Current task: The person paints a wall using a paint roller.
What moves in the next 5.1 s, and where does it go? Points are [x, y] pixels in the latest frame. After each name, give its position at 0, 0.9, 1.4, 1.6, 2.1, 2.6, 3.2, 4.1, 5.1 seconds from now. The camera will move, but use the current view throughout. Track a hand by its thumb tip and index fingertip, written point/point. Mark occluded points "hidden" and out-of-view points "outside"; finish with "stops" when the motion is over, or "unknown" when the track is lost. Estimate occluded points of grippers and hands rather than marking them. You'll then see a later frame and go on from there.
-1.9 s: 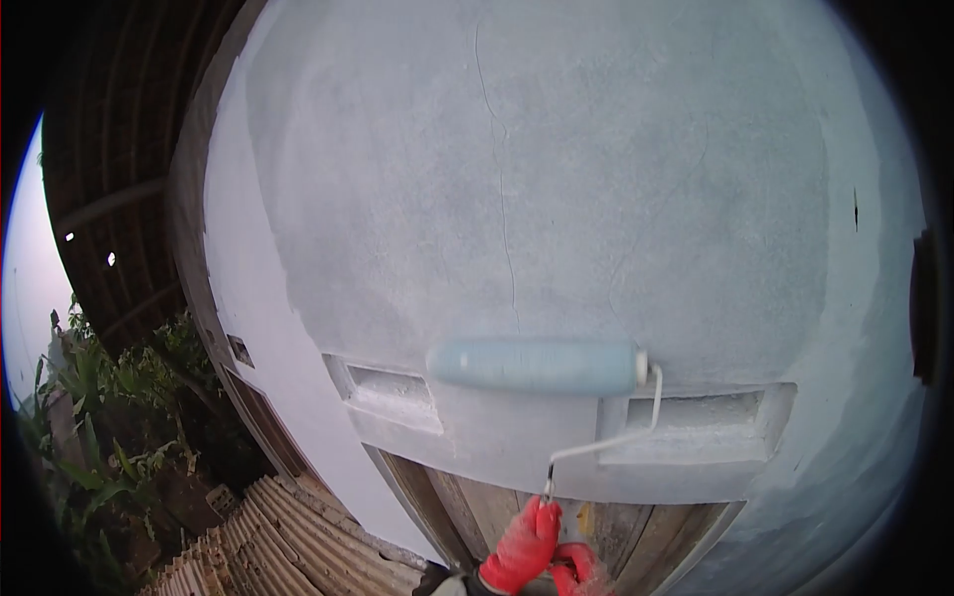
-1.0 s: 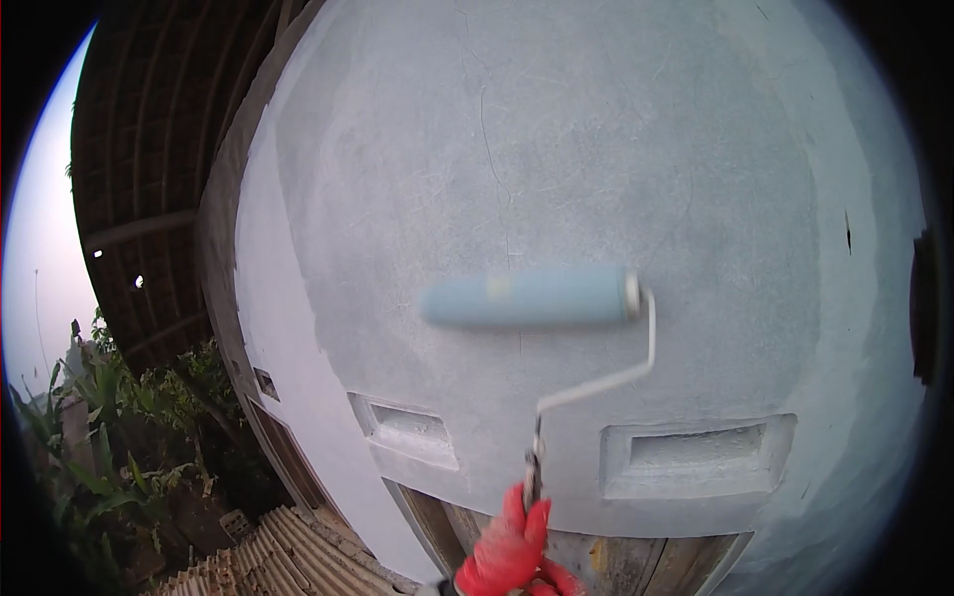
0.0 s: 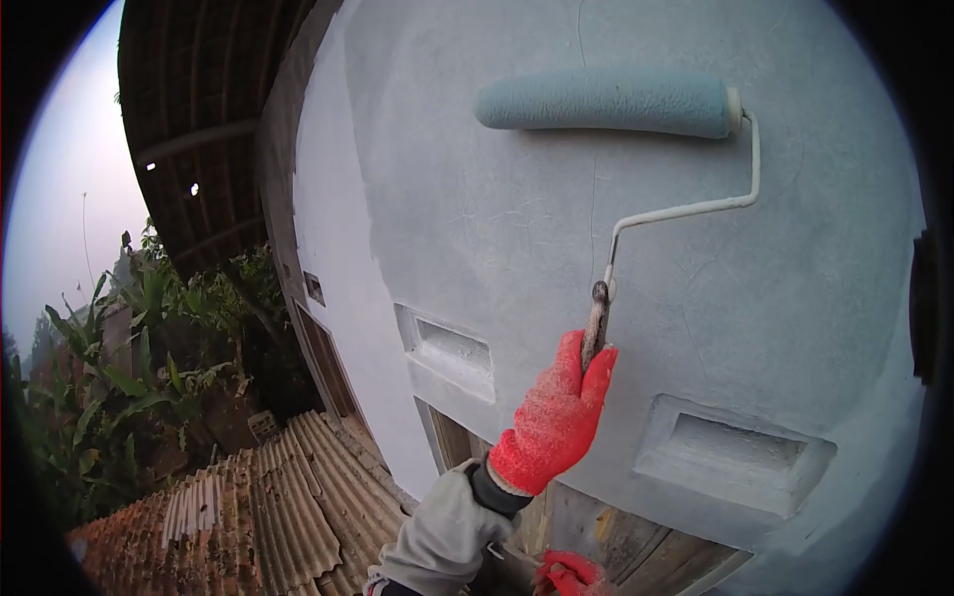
paint roller with light blue sleeve: [611, 104] [586, 330] [529, 300] [528, 280] [533, 283] [529, 276] [500, 230] [496, 308] [452, 334]
black paint bucket with wire handle: [499, 578] [510, 576] [515, 574] [498, 567] [481, 559] [487, 575] [488, 582] [445, 542] [430, 536]
left hand: [600, 370]/[594, 365] [568, 505]/[562, 498] [525, 471]/[522, 478] [511, 452]/[510, 458] [502, 450]/[498, 450] [508, 448]/[506, 448] [499, 402]/[503, 417] [484, 445]/[486, 447] [445, 445]/[447, 460]
right hand: [555, 568]/[542, 555] [592, 574]/[578, 571] [543, 544]/[541, 522] [529, 534]/[525, 514] [515, 527]/[509, 508] [521, 543]/[512, 527] [528, 552]/[517, 535] [484, 514]/[476, 506] [457, 503]/[449, 493]

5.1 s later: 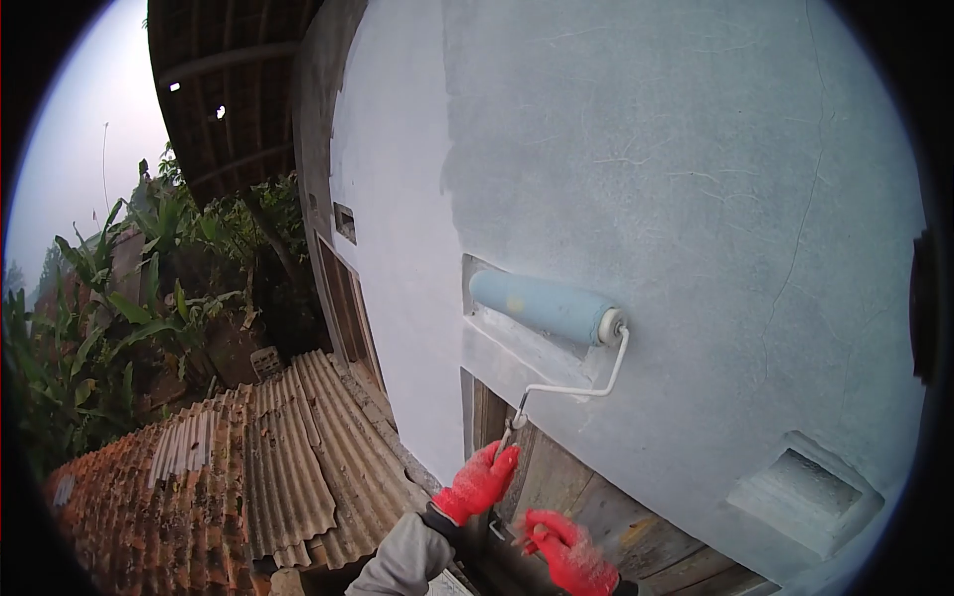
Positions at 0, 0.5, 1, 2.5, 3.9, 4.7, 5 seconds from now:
paint roller with light blue sleeve: [544, 307] [531, 239] [513, 196] [533, 150] [873, 410] [882, 383] [913, 354]
left hand: [517, 449]/[515, 465] [505, 395]/[504, 420] [494, 359]/[493, 388] [522, 337]/[519, 377] [786, 585]/[798, 567] outside/[777, 591] outside
right hand: [536, 529]/[523, 514] [526, 520]/[511, 505] [529, 525]/[511, 515] [546, 552]/[541, 535] [789, 591]/[785, 565] [758, 589]/[802, 563] [796, 575]/[842, 547]

